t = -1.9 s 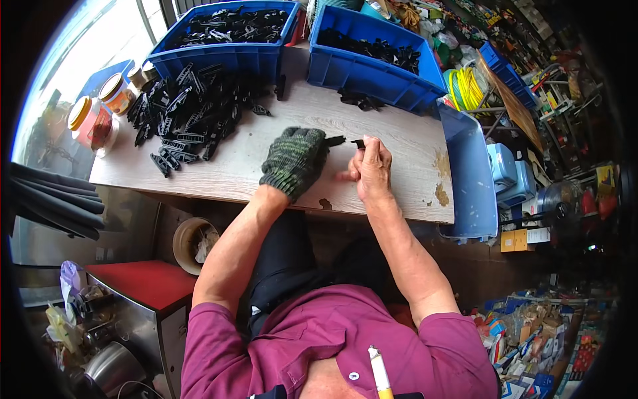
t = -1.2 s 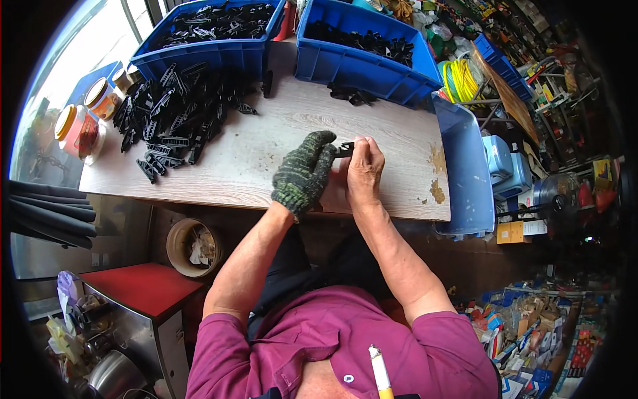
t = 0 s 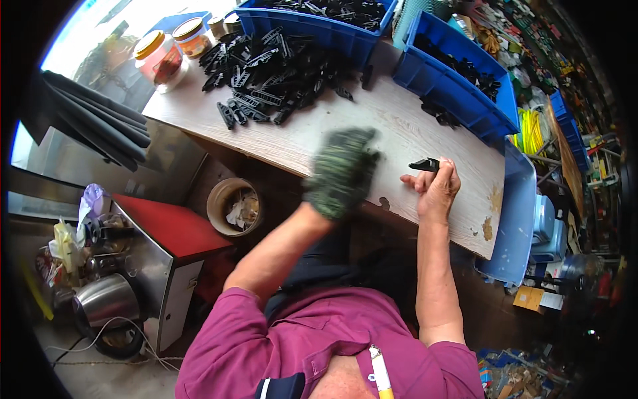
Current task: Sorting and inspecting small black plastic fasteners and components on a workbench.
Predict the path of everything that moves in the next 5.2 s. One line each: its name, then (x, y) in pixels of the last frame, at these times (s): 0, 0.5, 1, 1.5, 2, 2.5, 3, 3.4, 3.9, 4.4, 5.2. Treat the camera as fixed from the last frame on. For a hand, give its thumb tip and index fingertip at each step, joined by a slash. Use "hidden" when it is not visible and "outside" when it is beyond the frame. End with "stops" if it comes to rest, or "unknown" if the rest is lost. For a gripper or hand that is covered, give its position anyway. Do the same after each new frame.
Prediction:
long black plastic clip: (421, 166) (415, 163) (413, 162) (461, 154) hidden hidden hidden hidden hidden hidden hidden
small black plastic cap: (433, 163) (428, 160) (426, 160) (470, 157) hidden hidden hidden hidden hidden hidden hidden
long black plastic clip: (225, 116) hidden hidden hidden hidden hidden (377, 143) (378, 142) (385, 150) (378, 147) (389, 144)
small black plastic cap: hidden hidden hidden hidden hidden (439, 119) (449, 139) (440, 154) (434, 155) (413, 159) (412, 165)
left hand: (373, 154)/(375, 132) (242, 140)/(246, 121) (287, 143)/(293, 129) (288, 140)/(288, 132) (356, 165)/(371, 156) (369, 168)/(381, 157) (379, 153)/(376, 135) (375, 146)/(366, 142) (374, 157)/(384, 146) (406, 178)/(406, 157) (393, 162)/(391, 142)
right hand: (444, 157)/(436, 168) (439, 152)/(429, 163) (438, 153)/(431, 165) (478, 155)/(469, 168) (470, 131)/(468, 137) (445, 116)/(448, 122) (452, 134)/(451, 140) (444, 148)/(444, 154) (440, 153)/(439, 159) (419, 158)/(419, 165) (421, 157)/(414, 172)

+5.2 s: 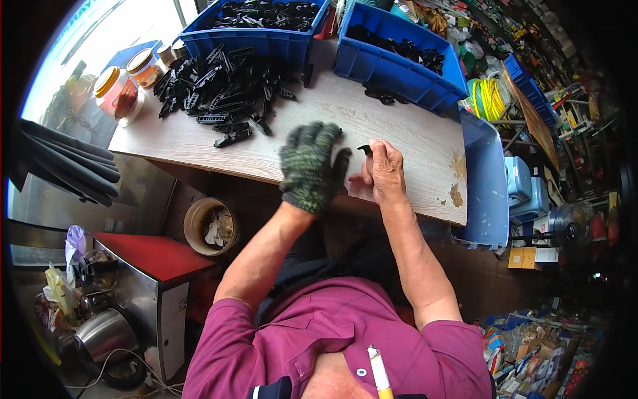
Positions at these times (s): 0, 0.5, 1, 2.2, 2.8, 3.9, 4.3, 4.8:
long black plastic clip: (337, 133) (364, 158) (368, 153) hidden hidden hidden hidden hidden
long black plastic clip: (233, 138) (233, 138) (233, 138) (326, 141) (325, 140) hidden (324, 139) (359, 157)
small black plastic cap: hidden hidden hidden hidden (390, 103) (349, 148) (360, 148) (371, 145)
left hand: (344, 149)/(338, 131) (352, 160)/(353, 150) (363, 153)/(363, 139) (318, 147)/(317, 140) (316, 148)/(315, 135) (339, 140)/(340, 134) (331, 142)/(323, 128) (346, 160)/(347, 150)
right hand: (372, 139)/(368, 155) (387, 139)/(378, 150) (378, 144)/(375, 157) (409, 111)/(417, 111) (394, 102)/(402, 104) (354, 144)/(350, 149) (368, 138)/(364, 156) (383, 135)/(372, 153)

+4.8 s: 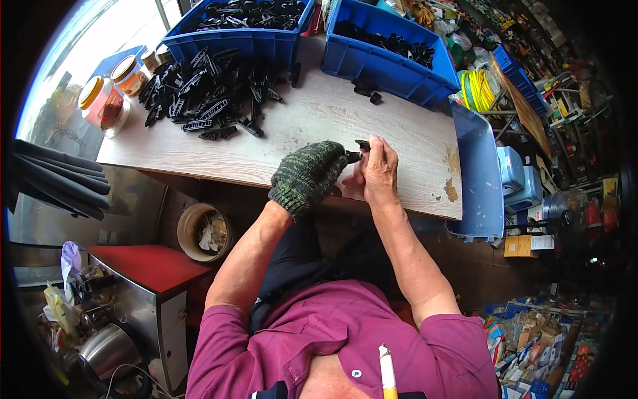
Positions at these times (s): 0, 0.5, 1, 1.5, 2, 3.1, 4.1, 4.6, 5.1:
long black plastic clip: (351, 157) (364, 151) (352, 152) (405, 128) (455, 118) hidden hidden hidden hidden
small black plastic cap: (363, 144) (368, 147) (364, 146) (414, 128) hidden hidden hidden hidden hidden
long black plastic clip: hidden hidden hidden (278, 128) (278, 128) (278, 128) (278, 128) (297, 130) (344, 151)
small black plastic cap: (376, 98) (376, 98) (376, 98) (376, 98) (376, 98) (336, 149) (338, 155) (348, 145) (353, 141)
long black plastic clip: hidden hidden hidden (260, 136) (298, 146) hidden (313, 139) stops
left hand: (338, 161)/(338, 150) (357, 148)/(355, 134) (229, 134)/(223, 119) (252, 146)/(252, 133) (291, 152)/(289, 142) (324, 152)/(325, 133) (317, 141)/(310, 131) (289, 138)/(283, 134) (329, 157)/(329, 143)
right hand: (374, 133)/(364, 151) (374, 139)/(370, 154) (376, 135)/(366, 145) (424, 124)/(415, 138) (401, 108)/(404, 115) (344, 143)/(349, 154) (344, 145)/(345, 156) (358, 133)/(353, 151) (366, 131)/(353, 147)

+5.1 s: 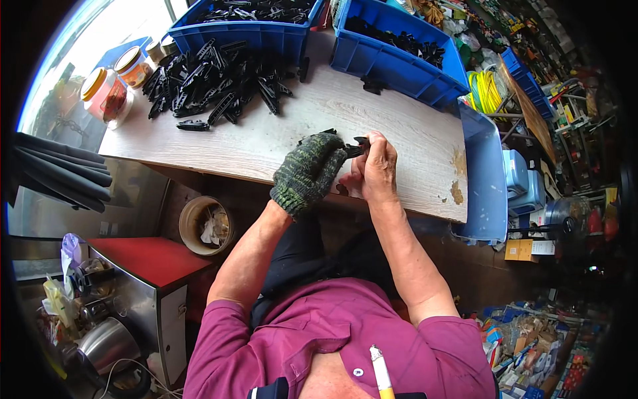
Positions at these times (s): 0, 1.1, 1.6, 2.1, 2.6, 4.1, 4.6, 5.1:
long black plastic clip: (353, 151) (354, 151) (361, 150) (364, 149) (365, 140) hidden hidden hidden
small black plastic cap: (362, 141) (361, 144) (364, 145) (371, 141) (377, 138) hidden hidden hidden
small black plastic cap: hidden hidden (373, 90) (373, 90) (373, 90) (360, 115) (333, 141) (346, 146)
left hand: (337, 155)/(338, 141) (338, 148)/(339, 135) (349, 152)/(351, 135) (355, 148)/(355, 131) (322, 137)/(315, 126) (326, 143)/(312, 125) (340, 157)/(334, 136) (327, 147)/(316, 125)
right hand: (376, 131)/(362, 146) (373, 135)/(365, 149) (374, 136)/(368, 152) (372, 138)/(370, 155) (390, 130)/(384, 146) (364, 110)/(367, 118) (341, 136)/(339, 139) (355, 131)/(352, 152)

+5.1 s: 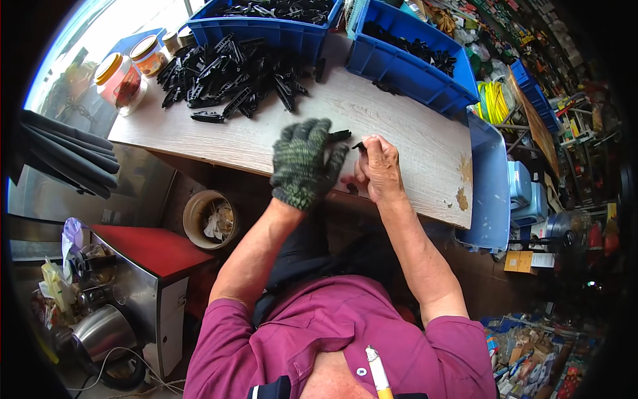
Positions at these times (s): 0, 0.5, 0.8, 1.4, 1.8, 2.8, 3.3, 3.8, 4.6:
long black plastic clip: (338, 136) (368, 154) (369, 152) (363, 154) (358, 151) (438, 136) hidden hidden hidden
small black plastic cap: (359, 146) (376, 143) (373, 145) (376, 150) (372, 147) (447, 138) hidden hidden hidden
long black plastic clip: hidden hidden hidden hidden hidden (324, 127) hidden hidden (342, 129)
small black plastic cap: hidden hidden hidden hidden hidden hidden (393, 92) (391, 94) (387, 105)
left hand: (339, 146)/(330, 124) (351, 159)/(352, 146) (355, 152)/(355, 142) (318, 125)/(309, 105) (239, 97)/(233, 84) (322, 134)/(318, 127) (331, 132)/(329, 118) (330, 134)/(326, 119) (340, 131)/(332, 120)
right hand: (367, 132)/(363, 153) (387, 133)/(374, 144) (385, 139)/(371, 145) (386, 140)/(377, 151) (382, 137)/(372, 147) (457, 135)/(448, 143) (412, 106)/(416, 107) (389, 99)/(396, 97) (384, 109)/(395, 114)

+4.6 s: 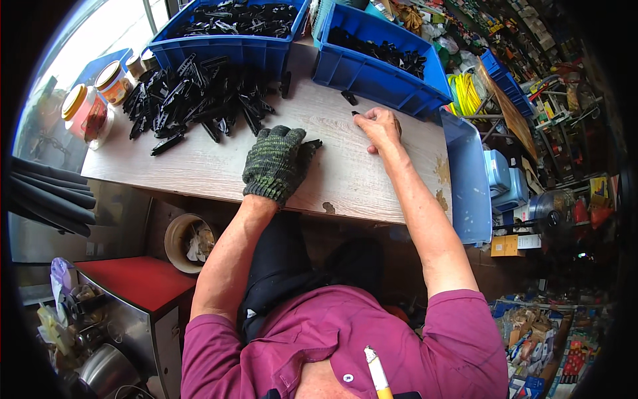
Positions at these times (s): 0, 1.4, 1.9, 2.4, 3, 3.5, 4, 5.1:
long black plastic clip: (312, 146) (320, 150) (337, 160) (344, 162) (331, 160) (382, 135) hidden hidden
small black plastic cap: (356, 114) (345, 151) (343, 152) (348, 158) (343, 155) (392, 135) hidden hidden
long black plastic clip: (167, 145) (167, 145) (167, 145) (167, 145) (178, 138) (235, 158) (295, 150) hidden
small black plastic cap: (350, 98) (350, 98) (350, 98) (350, 98) (350, 98) (350, 98) (350, 98) (308, 165)
left hand: (310, 148)/(301, 138) (309, 158)/(306, 152) (320, 158)/(322, 151) (333, 167)/(328, 150) (167, 138)/(161, 142) (224, 166)/(219, 157) (284, 159)/(281, 150) (299, 166)/(300, 148)
right hand: (354, 118)/(366, 122) (354, 142)/(348, 156) (348, 150)/(344, 157) (355, 148)/(350, 162) (354, 145)/(347, 157) (401, 131)/(398, 149) (379, 114)/(384, 120) (314, 158)/(315, 166)

